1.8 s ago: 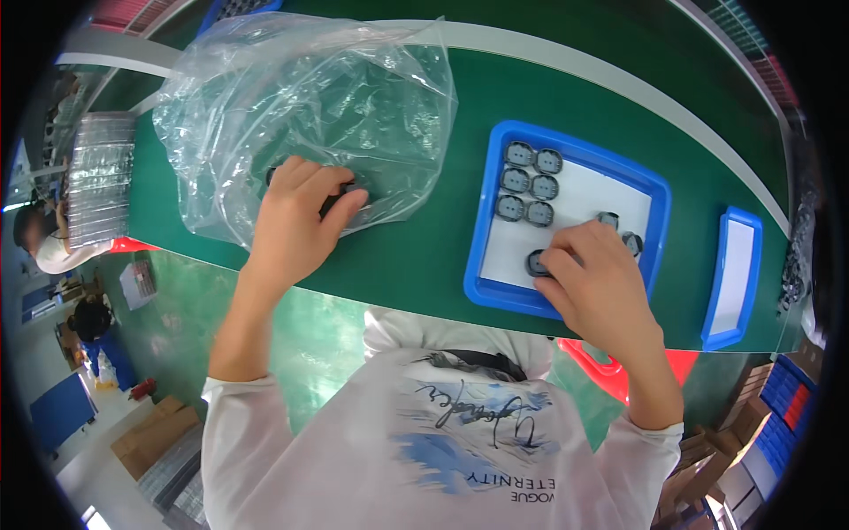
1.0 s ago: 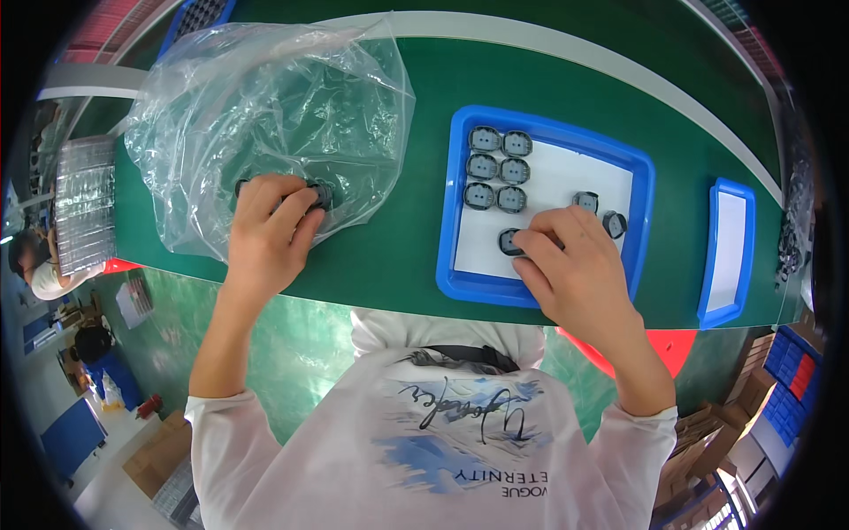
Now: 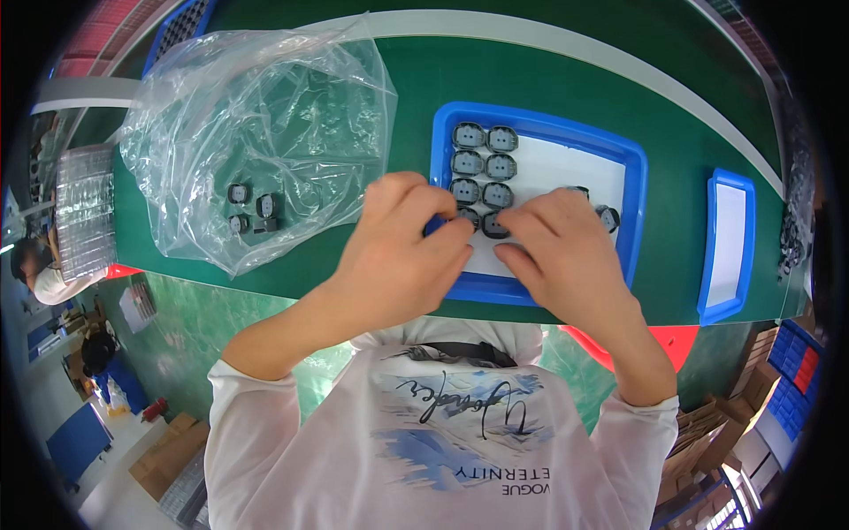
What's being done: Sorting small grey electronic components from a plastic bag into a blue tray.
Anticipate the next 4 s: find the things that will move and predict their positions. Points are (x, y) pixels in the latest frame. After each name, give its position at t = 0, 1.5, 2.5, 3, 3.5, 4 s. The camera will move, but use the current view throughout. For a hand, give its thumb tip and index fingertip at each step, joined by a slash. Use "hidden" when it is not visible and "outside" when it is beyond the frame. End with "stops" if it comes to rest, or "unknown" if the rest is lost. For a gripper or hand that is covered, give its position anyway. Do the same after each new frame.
small grey component: (268, 205) (327, 192) hidden hidden hidden (463, 253)
left hand: (444, 243)/(448, 228) (316, 212)/(321, 195) (488, 281)/(479, 264) (492, 286)/(485, 268) (458, 301)/(458, 279) (448, 278)/(451, 259)
right hand: (512, 252)/(513, 232) (526, 279)/(519, 272) (527, 265)/(520, 260) (523, 264)/(511, 259) (520, 276)/(511, 268) (519, 282)/(509, 270)

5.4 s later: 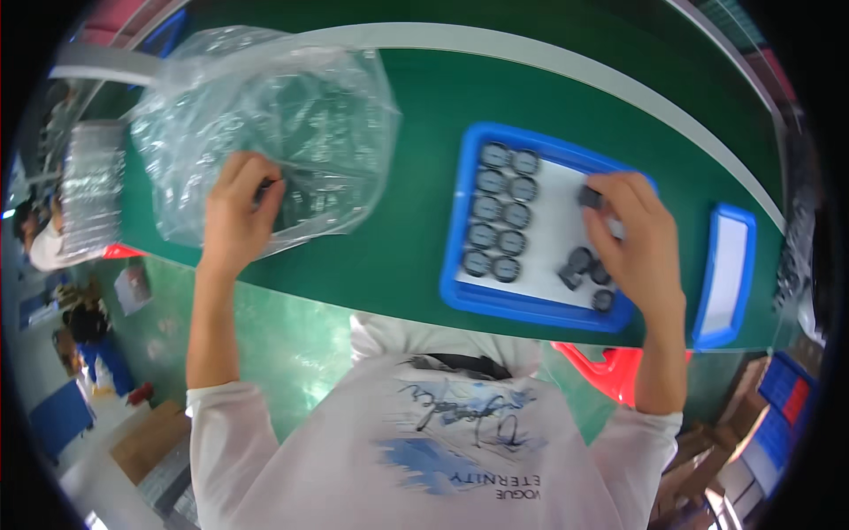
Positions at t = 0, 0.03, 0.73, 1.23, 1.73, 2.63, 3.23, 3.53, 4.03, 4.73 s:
small grey component: (263, 189) (264, 177) (428, 163) (555, 171) stops
small grey component: (590, 197) (580, 196) (599, 204) (579, 182) (572, 177) (580, 178) stops
small grey component: (580, 260) (580, 260) (580, 260) (580, 260) (580, 260) (580, 260) (573, 272) (569, 279) (603, 227) (619, 214)
small grey component: (600, 272) (600, 272) (600, 272) (600, 272) (600, 272) (614, 267) (615, 258) (616, 253) (615, 229) (619, 194)
small grey component: (569, 277) (569, 277) (569, 277) (569, 277) (569, 277) (569, 277) (574, 289) stops
left hand: (274, 182)/(272, 168) (274, 182)/(271, 165) (547, 194)/(554, 185) (542, 183)/(539, 172) (538, 182)/(534, 178) (550, 278)/(567, 270) (548, 294)/(563, 296) (552, 282)/(570, 285) (571, 232)/(577, 227) (585, 199)/(590, 192)
right hand: (597, 219)/(597, 193) (587, 215)/(589, 191) (593, 209)/(600, 200) (586, 203)/(593, 183) (568, 196)/(575, 187) (610, 287)/(609, 259) (596, 250)/(600, 236) (612, 267)/(617, 246) (615, 248)/(624, 235) (625, 212)/(628, 204)

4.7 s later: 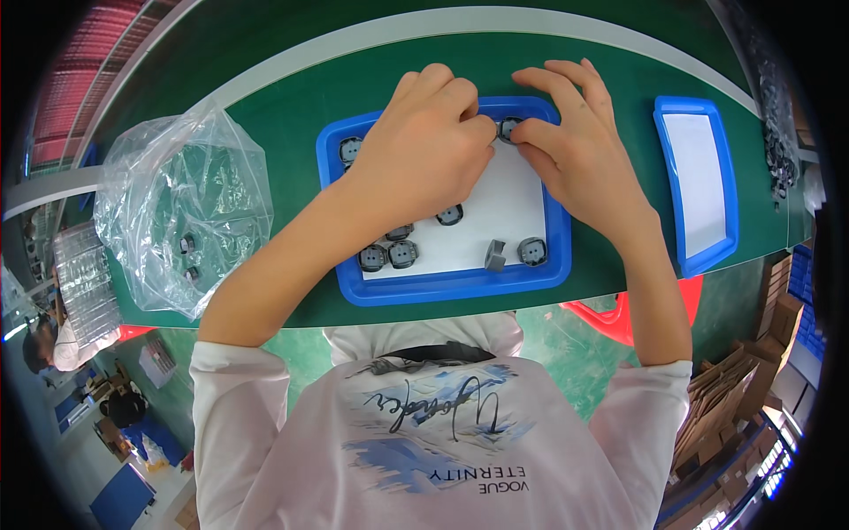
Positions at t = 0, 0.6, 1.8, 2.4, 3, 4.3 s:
small grey component: (450, 213) (435, 199) (448, 183) (431, 166) hidden (431, 164)
small grey component: (501, 147) (507, 128) stops
small grey component: (495, 254) (478, 208) (480, 199) hidden hidden (494, 197)
small grey component: (187, 242) (187, 242) (187, 242) (187, 242) hidden (264, 251)
left hand: (475, 151)/(476, 142) (423, 217)/(439, 187) (385, 220)/(391, 200) (389, 208)/(405, 178) (227, 219)/(224, 208) (275, 264)/(258, 243)
right hand: (534, 145)/(529, 136) (488, 217)/(495, 200) (452, 205)/(458, 179) (450, 185)/(444, 168) (436, 182)/(421, 175) (509, 219)/(494, 192)

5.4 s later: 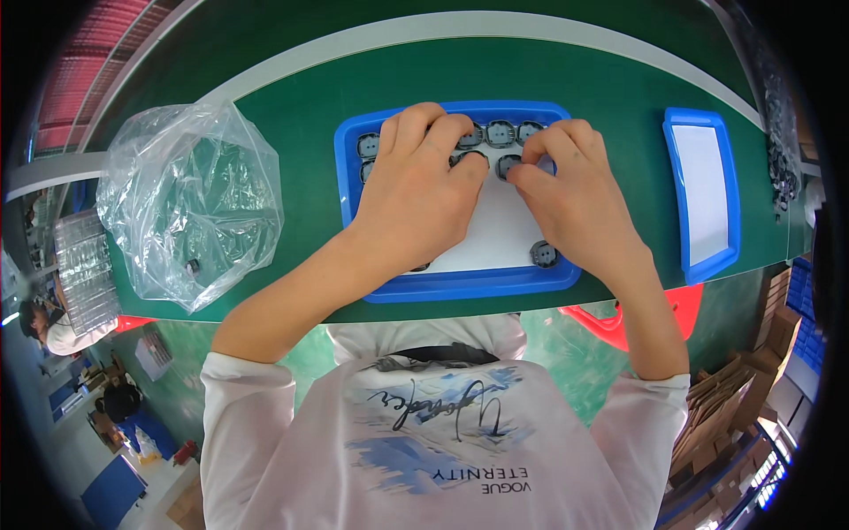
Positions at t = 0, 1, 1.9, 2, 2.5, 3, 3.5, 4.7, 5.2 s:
small grey component: (544, 253) hidden hidden hidden (549, 249) (539, 216) (542, 215) (534, 165) (545, 158)
small grey component: (192, 266) (192, 266) (190, 262) (190, 262) (189, 260) (194, 255) (320, 231) (446, 204) (454, 188)
left hand: (465, 183)/(470, 170) (278, 269)/(270, 261) (200, 275)/(198, 270) (179, 269)/(177, 260) (189, 269)/(185, 246) (207, 254)/(194, 233) (321, 266)/(312, 237) (438, 224)/(443, 214) (371, 206)/(370, 183)
right hand: (529, 190)/(523, 181) (452, 217)/(430, 209) (439, 271)/(425, 243) (451, 267)/(437, 235) (553, 258)/(542, 230) (536, 221)/(535, 204) (549, 234)/(541, 205) (550, 182)/(549, 171) (588, 208)/(598, 180)

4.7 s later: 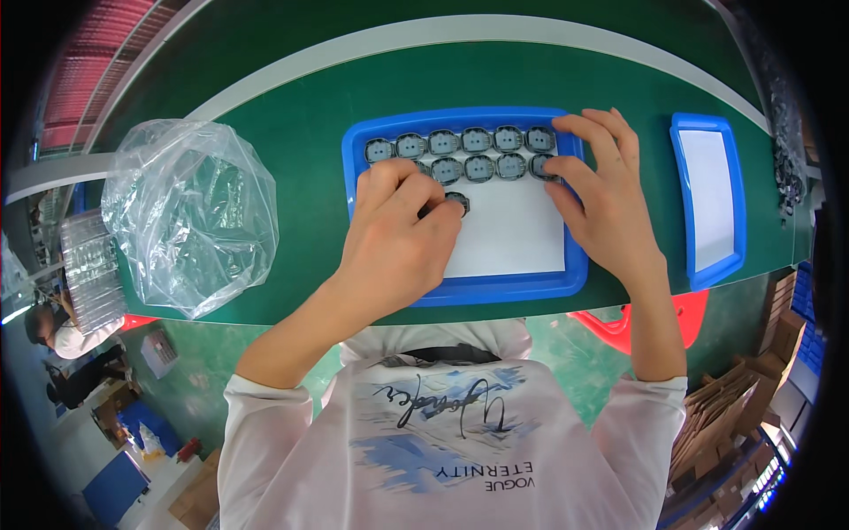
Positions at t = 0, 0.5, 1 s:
clear plastic bag: (192, 215) (192, 215) (230, 175)
small grey component: (455, 204) (463, 189) (463, 189)
left hand: (446, 224)/(452, 214) (380, 205)/(380, 182) (238, 221)/(204, 216)
right hand: (559, 184)/(558, 173) (596, 210)/(606, 183) (635, 209)/(637, 199)

